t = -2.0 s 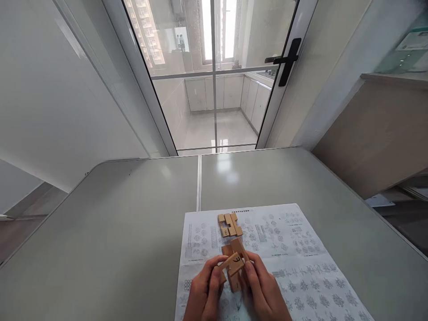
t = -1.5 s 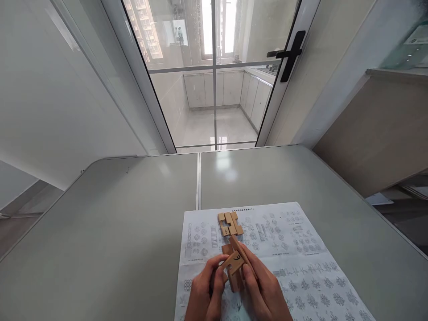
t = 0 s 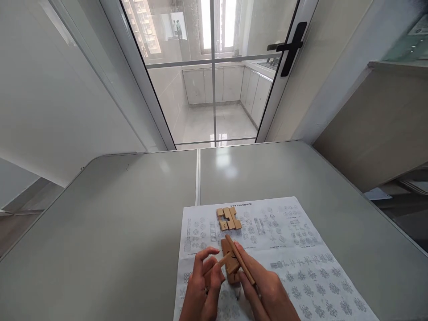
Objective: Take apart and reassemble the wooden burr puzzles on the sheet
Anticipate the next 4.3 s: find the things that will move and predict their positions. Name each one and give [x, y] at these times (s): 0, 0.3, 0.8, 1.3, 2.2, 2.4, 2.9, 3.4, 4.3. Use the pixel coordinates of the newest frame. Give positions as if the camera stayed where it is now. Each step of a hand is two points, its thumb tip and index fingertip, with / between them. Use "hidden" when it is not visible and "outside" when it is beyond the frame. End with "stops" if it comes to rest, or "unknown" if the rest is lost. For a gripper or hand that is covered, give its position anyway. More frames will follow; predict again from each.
dark wooden slat marked 3: [219, 264] [231, 261] [229, 264] [230, 265] [233, 257] [233, 258] [232, 255] [232, 256] [222, 252]
dark wooden slat marked 2: [240, 259] [237, 268] [228, 267] [227, 269] [232, 261] [232, 260] [234, 256] [232, 261] [221, 262]
left hand: [219, 261]/[220, 255] [223, 263]/[220, 253] [213, 262]/[213, 258] [210, 259]/[216, 263] [229, 261]/[231, 286] [230, 260]/[231, 287] [229, 257]/[237, 277] [229, 258]/[242, 270] [217, 264]/[226, 261]
right hand: [240, 276]/[233, 242] [236, 284]/[230, 247] [233, 290]/[226, 255] [231, 293]/[227, 258] [243, 280]/[232, 255] [243, 281]/[233, 256] [244, 275]/[241, 275] [242, 280]/[239, 278] [243, 283]/[239, 271]

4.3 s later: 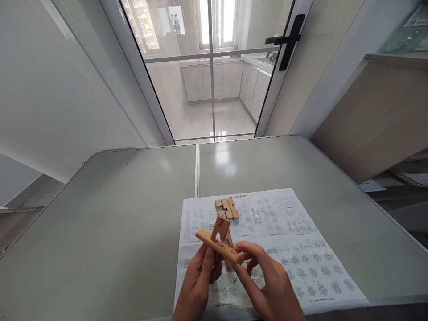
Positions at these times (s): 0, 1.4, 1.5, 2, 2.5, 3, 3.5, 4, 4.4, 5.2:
dark wooden slat marked 3: [218, 237] [208, 256] [207, 258] [208, 264] [209, 271] [211, 279] [230, 268] [234, 266] [238, 265] [242, 267]
dark wooden slat marked 2: [217, 246] [211, 272] [211, 273] [215, 283] [218, 290] [227, 283] [230, 289] [235, 286] [239, 286] [244, 286]
dark wooden slat marked 1: [228, 244] [222, 270] [223, 270] [224, 273] [225, 268] [226, 277] [228, 299] [232, 293] [238, 293] [231, 283]
left hand: [213, 247]/[222, 246] [211, 247]/[206, 270] [210, 246]/[206, 272] [210, 249]/[206, 273] [214, 257]/[206, 281] [213, 263]/[208, 293] [220, 290]/[241, 284] [220, 290]/[248, 283] [226, 288]/[233, 257] [235, 295]/[223, 238]
right hand: [237, 263]/[233, 253] [229, 287]/[211, 246] [229, 283]/[209, 247] [232, 288]/[212, 255] [233, 288]/[213, 247] [230, 295]/[217, 253] [249, 280]/[239, 268] [252, 280]/[245, 285] [255, 283]/[250, 286] [248, 270]/[241, 277]

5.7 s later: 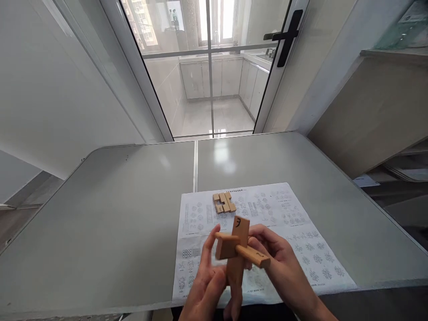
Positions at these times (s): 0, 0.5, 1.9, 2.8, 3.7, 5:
dark wooden slat marked 3: [237, 251] [289, 197] [281, 189] stops
dark wooden slat marked 2: [244, 251] [287, 196] [283, 190] stops
dark wooden slat marked 1: [229, 247] [289, 198] [281, 190] stops
light notched wooden block: [218, 203] [218, 203] [218, 203] [218, 203] [218, 203] [228, 219]
light notched wooden block: [225, 202] [225, 202] [225, 202] [225, 202] [225, 202] [236, 220]
light notched wooden block: [231, 202] [231, 202] [231, 202] [231, 202] [231, 202] [242, 219]
left hand: [221, 262]/[217, 229] [201, 245]/[205, 242] [202, 245]/[205, 250] [202, 244]/[205, 245] [205, 245]/[206, 242] [240, 235]/[241, 207]
right hand: [248, 235]/[242, 242] [297, 197]/[297, 199] [267, 223]/[267, 232] stops

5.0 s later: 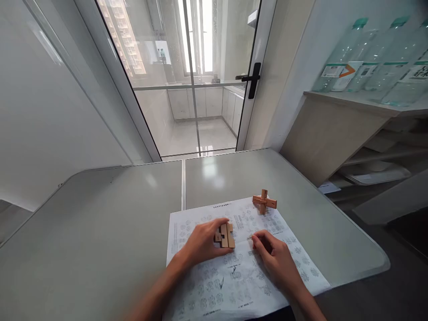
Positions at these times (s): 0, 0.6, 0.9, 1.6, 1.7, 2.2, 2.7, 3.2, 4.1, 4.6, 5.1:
light notched wooden block: [218, 236] [222, 240] [220, 232] [220, 228] [218, 227] [218, 224] [217, 224] [219, 226] [229, 242] [228, 245] [219, 221]
light notched wooden block: [231, 235] [237, 244] [240, 241] [236, 239] [236, 238] [244, 228] [246, 226] [240, 237] [242, 237] [239, 238] [249, 223]
left hand: [231, 251]/[229, 222] [226, 260]/[227, 230] [224, 250]/[224, 223] [224, 243]/[222, 216] [223, 241]/[222, 215] [223, 235]/[221, 211] [223, 235]/[220, 212] [223, 238]/[222, 213] [227, 257]/[226, 236] [233, 251]/[224, 257] [218, 220]/[223, 226]
right hand: [253, 237]/[253, 247] [239, 258]/[235, 232] [236, 254]/[236, 231] [225, 247]/[231, 227] [226, 245]/[232, 226] [235, 231]/[246, 213] [238, 229]/[250, 215] [239, 229]/[239, 226] [243, 229]/[239, 231] [233, 239]/[234, 234] [250, 225]/[251, 221]

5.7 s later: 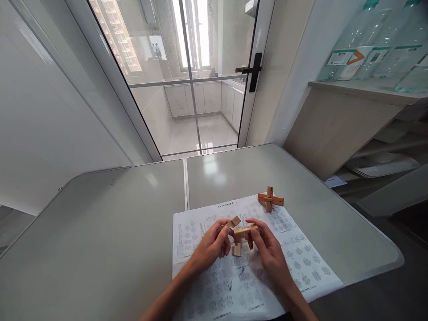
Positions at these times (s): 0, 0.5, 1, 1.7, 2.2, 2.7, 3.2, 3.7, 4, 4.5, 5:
light notched wooden block: [233, 224] [236, 229] [236, 229] [235, 232] [236, 235] stops
light notched wooden block: [245, 232] [239, 230] [238, 230] [237, 231] stops
left hand: [229, 226]/[236, 225] [237, 235]/[239, 230] [240, 241]/[236, 218] [240, 243]/[238, 220] [234, 233]/[237, 225] [231, 230]/[234, 229] [239, 245]/[238, 226] [244, 256]/[238, 228] stops
right hand: [254, 230]/[246, 224] [243, 235]/[241, 229] [244, 236]/[243, 230] [244, 239]/[243, 234] stops

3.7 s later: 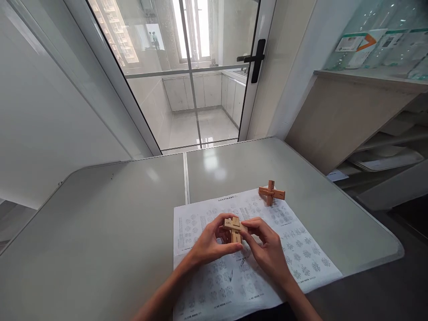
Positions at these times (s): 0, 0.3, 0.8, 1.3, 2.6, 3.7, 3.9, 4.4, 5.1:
light notched wooden block: [235, 231] [236, 231] [236, 232] [236, 230] [224, 216] [234, 225] [234, 227] [235, 229] [235, 230]
light notched wooden block: hidden hidden hidden hidden [243, 235] [244, 227] [243, 225] stops
light notched wooden block: [236, 226] [236, 226] [236, 226] [236, 226] [224, 212] [232, 219] [232, 220] [234, 222] [234, 224]
left hand: [244, 248]/[238, 221] [244, 249]/[239, 222] [244, 248]/[239, 221] [244, 248]/[238, 221] [233, 224]/[224, 206] [242, 240]/[233, 213] [243, 241]/[235, 214] [244, 245]/[237, 215] [241, 245]/[237, 217]

